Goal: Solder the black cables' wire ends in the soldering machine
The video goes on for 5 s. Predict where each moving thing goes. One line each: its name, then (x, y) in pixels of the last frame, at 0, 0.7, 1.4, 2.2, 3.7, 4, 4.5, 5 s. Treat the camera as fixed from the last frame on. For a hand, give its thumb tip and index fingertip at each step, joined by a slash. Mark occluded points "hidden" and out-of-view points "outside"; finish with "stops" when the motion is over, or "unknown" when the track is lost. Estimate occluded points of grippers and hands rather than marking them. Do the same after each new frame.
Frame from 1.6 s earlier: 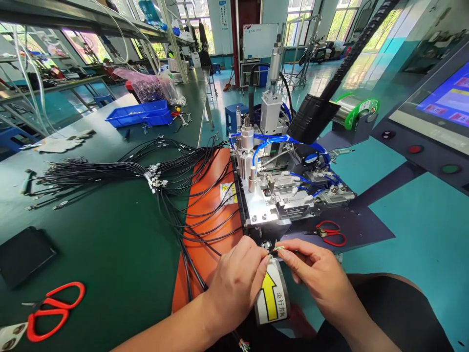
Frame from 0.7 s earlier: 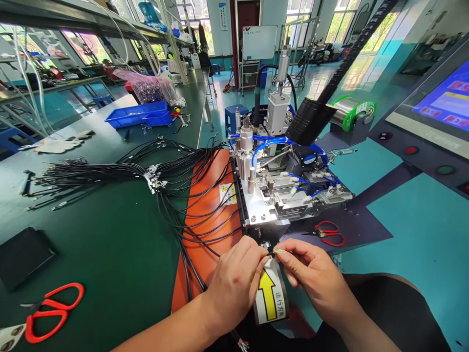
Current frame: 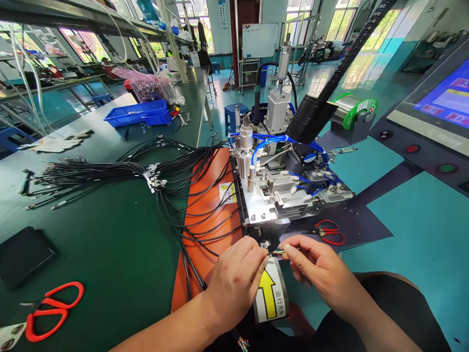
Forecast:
black cable with stripped wire ends: (270, 253) (268, 246) (266, 245) stops
left hand: (264, 261)/(267, 262) (260, 258)/(268, 249) (252, 255)/(266, 247) (255, 255)/(266, 250) (257, 256)/(267, 250) (256, 256)/(266, 248) (242, 260)/(253, 256) (263, 278)/(275, 274)
right hand: (285, 247)/(281, 253) (275, 239)/(275, 251) (272, 237)/(272, 248) (273, 238)/(271, 248) (273, 238)/(271, 244) (272, 236)/(272, 245) (276, 238)/(276, 245) (236, 341)/(241, 347)

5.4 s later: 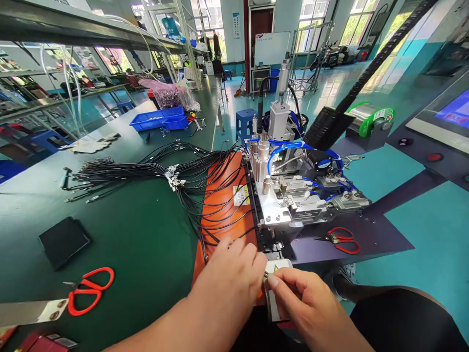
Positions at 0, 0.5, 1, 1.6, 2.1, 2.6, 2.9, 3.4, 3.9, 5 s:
black cable with stripped wire ends: (265, 279) (264, 280) (282, 263) (279, 249) (279, 250) (279, 255) (281, 253) stops
left hand: (252, 275)/(255, 278) (238, 264)/(243, 271) (280, 264)/(284, 262) (274, 255)/(277, 260) (273, 254)/(273, 259) (273, 254)/(274, 260) (273, 258)/(277, 261) (275, 259)/(276, 263) (276, 259)/(278, 263) (275, 255)/(278, 261)
right hand: (270, 278)/(281, 310) (267, 284)/(266, 314) (287, 308)/(280, 313) (298, 260)/(292, 253) (293, 261)/(285, 252) (286, 258)/(278, 260) (286, 256)/(282, 258) (292, 244)/(291, 258) (289, 250)/(286, 252) (283, 248)/(283, 254)

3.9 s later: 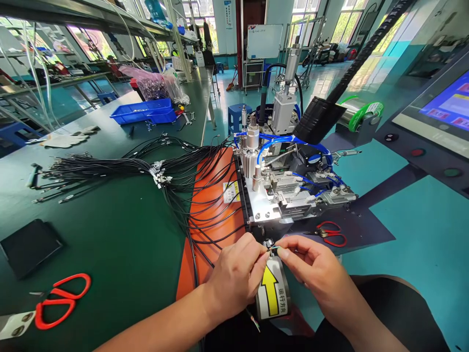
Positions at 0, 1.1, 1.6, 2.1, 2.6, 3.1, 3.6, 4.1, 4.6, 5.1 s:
left hand: (265, 256)/(267, 261) (264, 253)/(267, 259) (266, 263)/(274, 260) (266, 256)/(270, 258) (266, 256)/(269, 258) (256, 252)/(269, 246) (254, 250)/(267, 246) (254, 250)/(266, 247) (260, 250)/(267, 247) (262, 251)/(267, 248)
right hand: (279, 248)/(275, 249) (272, 246)/(273, 252) (279, 255)/(285, 266) (281, 255)/(279, 252) (280, 244)/(281, 255) (277, 236)/(277, 248) (274, 235)/(275, 246) (275, 236)/(274, 246) (277, 241)/(272, 250) (274, 245)/(276, 257)

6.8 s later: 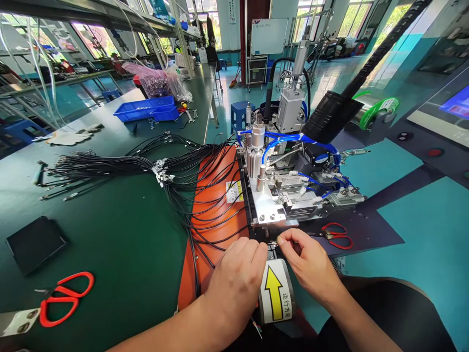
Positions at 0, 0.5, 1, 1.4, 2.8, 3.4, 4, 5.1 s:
black cable with stripped wire ends: hidden hidden hidden (232, 285) (242, 281) (279, 261) (276, 251) (277, 253)
left hand: (256, 264)/(266, 260) (255, 268)/(262, 273) (247, 288)/(253, 291) (192, 259)/(203, 268) unknown

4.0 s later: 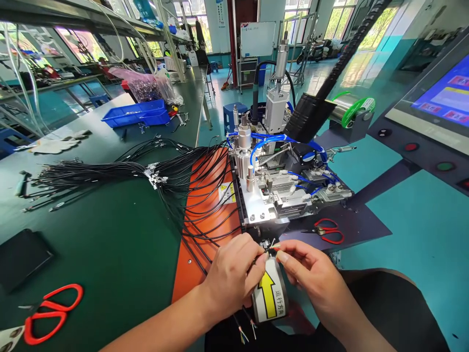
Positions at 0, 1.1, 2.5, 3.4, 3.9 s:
right hand: (278, 251)/(275, 252) (276, 250)/(273, 254) (284, 251)/(281, 258) (279, 247)/(279, 258) (287, 242)/(282, 244)

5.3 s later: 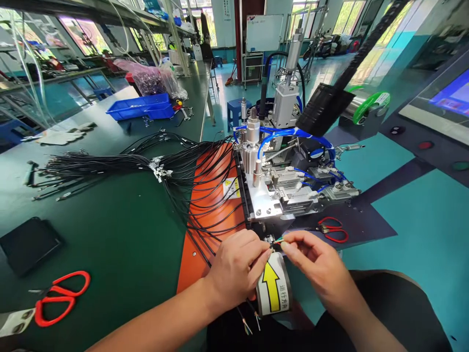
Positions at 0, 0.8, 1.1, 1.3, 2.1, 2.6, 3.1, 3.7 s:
left hand: (268, 253)/(270, 253) (262, 249)/(272, 244) (257, 246)/(269, 242) (257, 245)/(268, 242) (255, 247)/(267, 244) (256, 247)/(268, 244) (257, 250)/(268, 245) (260, 249)/(270, 246)
right hand: (283, 243)/(281, 246) (279, 232)/(279, 244) (276, 231)/(275, 242) (275, 231)/(274, 241) (275, 232)/(273, 240) (276, 232)/(273, 240) (278, 238)/(272, 245) (276, 239)/(279, 251)

